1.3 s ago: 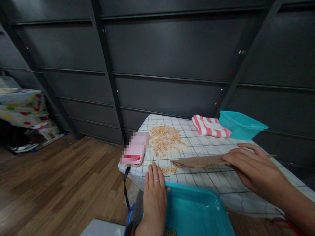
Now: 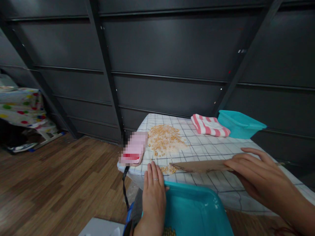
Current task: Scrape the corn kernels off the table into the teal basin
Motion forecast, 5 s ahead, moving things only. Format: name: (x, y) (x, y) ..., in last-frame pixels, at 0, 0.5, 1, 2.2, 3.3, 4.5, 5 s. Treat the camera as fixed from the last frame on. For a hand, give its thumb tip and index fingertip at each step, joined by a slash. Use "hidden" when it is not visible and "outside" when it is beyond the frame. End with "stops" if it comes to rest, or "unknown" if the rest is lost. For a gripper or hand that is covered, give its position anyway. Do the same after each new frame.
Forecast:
brown cardboard piece: (217, 166) (217, 171) (217, 171) (215, 173) (226, 183) (222, 169) (218, 171)
right hand: (242, 170)/(222, 168) (249, 175)/(227, 174) (245, 173)/(226, 174) (244, 174)/(224, 176) (254, 182)/(234, 183) (252, 174)/(230, 172) (245, 172)/(226, 172)

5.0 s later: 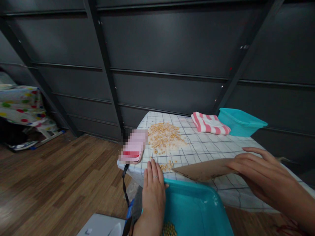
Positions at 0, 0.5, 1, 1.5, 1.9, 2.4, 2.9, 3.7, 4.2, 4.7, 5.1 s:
brown cardboard piece: (218, 168) (216, 171) (222, 162) (213, 175) (213, 174) (208, 163) (201, 157) (240, 167) (223, 153) stops
right hand: (245, 170)/(226, 169) (245, 172)/(225, 174) (247, 169)/(230, 166) (239, 178)/(222, 181) (236, 176)/(221, 178) (230, 168)/(213, 168) (215, 162)/(201, 161) (266, 172)/(241, 164) (241, 156)/(223, 151) (242, 156)/(224, 151) (240, 154)/(223, 149)

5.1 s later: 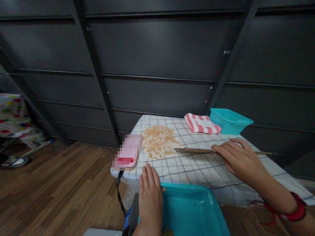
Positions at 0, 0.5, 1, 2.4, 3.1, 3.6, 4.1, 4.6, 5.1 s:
brown cardboard piece: (212, 151) (215, 153) (214, 153) (219, 168) (221, 172) (222, 170) (217, 163) (212, 166) (221, 168)
right hand: (227, 152)/(212, 149) (231, 155)/(215, 152) (232, 156)/(214, 153) (242, 170)/(224, 171) (252, 175)/(229, 174) (249, 173)/(228, 172) (237, 166)/(220, 165) (233, 168)/(218, 169) (248, 174)/(226, 171)

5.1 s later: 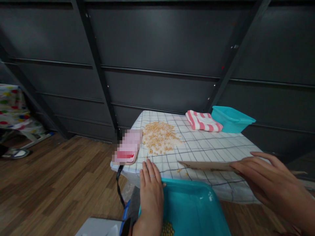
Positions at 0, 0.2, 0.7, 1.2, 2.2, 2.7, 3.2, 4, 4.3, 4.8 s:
brown cardboard piece: (225, 166) (226, 177) (230, 177) (221, 167) (206, 151) (202, 151) (204, 152) (205, 159) (206, 164) (207, 162)
right hand: (254, 173)/(230, 169) (256, 183)/(232, 181) (258, 186)/(230, 178) unknown

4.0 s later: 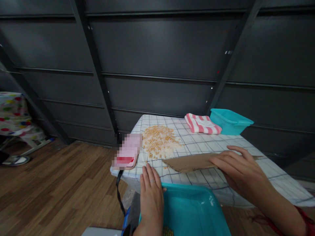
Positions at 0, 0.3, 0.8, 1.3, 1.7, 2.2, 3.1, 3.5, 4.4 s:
brown cardboard piece: (203, 161) (204, 167) (205, 165) (207, 166) (209, 174) (207, 173) (212, 176) (212, 177) hidden
right hand: (227, 165)/(210, 164) (226, 168)/(210, 169) (228, 168)/(211, 168) (231, 170)/(213, 170) (236, 175)/(216, 174) (231, 177)/(211, 177) (240, 179)/(221, 180) (238, 181)/(220, 182) unknown

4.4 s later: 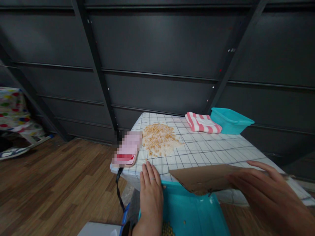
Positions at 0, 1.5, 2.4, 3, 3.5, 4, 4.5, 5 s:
brown cardboard piece: hidden (188, 129) (186, 133) (186, 134) (186, 132) (190, 141) (192, 143) (195, 147)
left hand: (155, 182)/(154, 165) (160, 180)/(155, 166) (160, 180)/(155, 166) (162, 180)/(156, 166) (160, 180)/(156, 166) stops

